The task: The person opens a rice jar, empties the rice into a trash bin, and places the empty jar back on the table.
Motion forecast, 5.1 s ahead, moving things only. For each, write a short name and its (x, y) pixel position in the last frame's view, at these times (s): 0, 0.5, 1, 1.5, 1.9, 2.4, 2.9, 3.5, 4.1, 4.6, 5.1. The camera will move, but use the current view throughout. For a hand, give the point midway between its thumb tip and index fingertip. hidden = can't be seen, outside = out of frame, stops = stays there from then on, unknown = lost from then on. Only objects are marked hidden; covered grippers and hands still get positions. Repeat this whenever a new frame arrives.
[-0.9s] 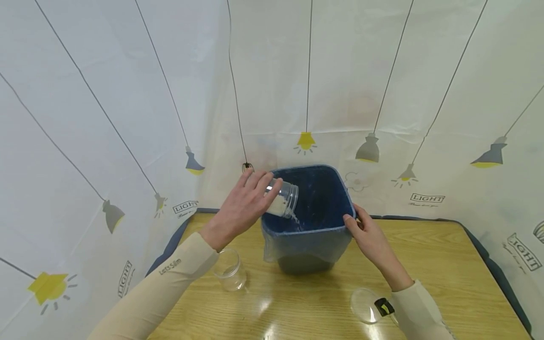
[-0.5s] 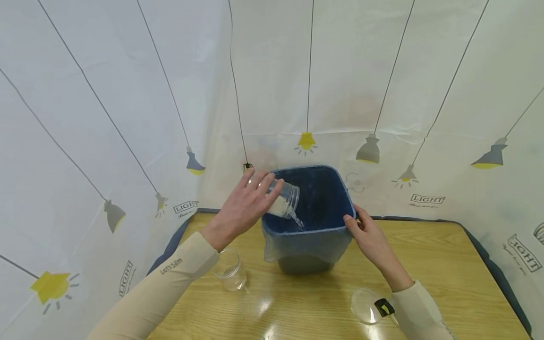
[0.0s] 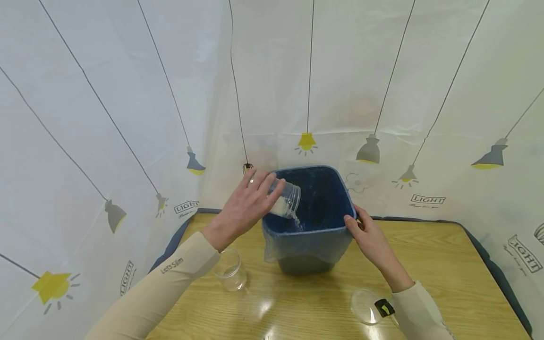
clear plastic jar: (280, 196) (277, 192) (276, 194) (278, 194) (278, 198) (278, 196) (278, 196) (263, 193) (245, 221) (252, 267) (273, 286)
left hand: (273, 187) (270, 185) (270, 191) (271, 191) (273, 192) (272, 191) (269, 190) (257, 194) (252, 219) (259, 259) (276, 280)

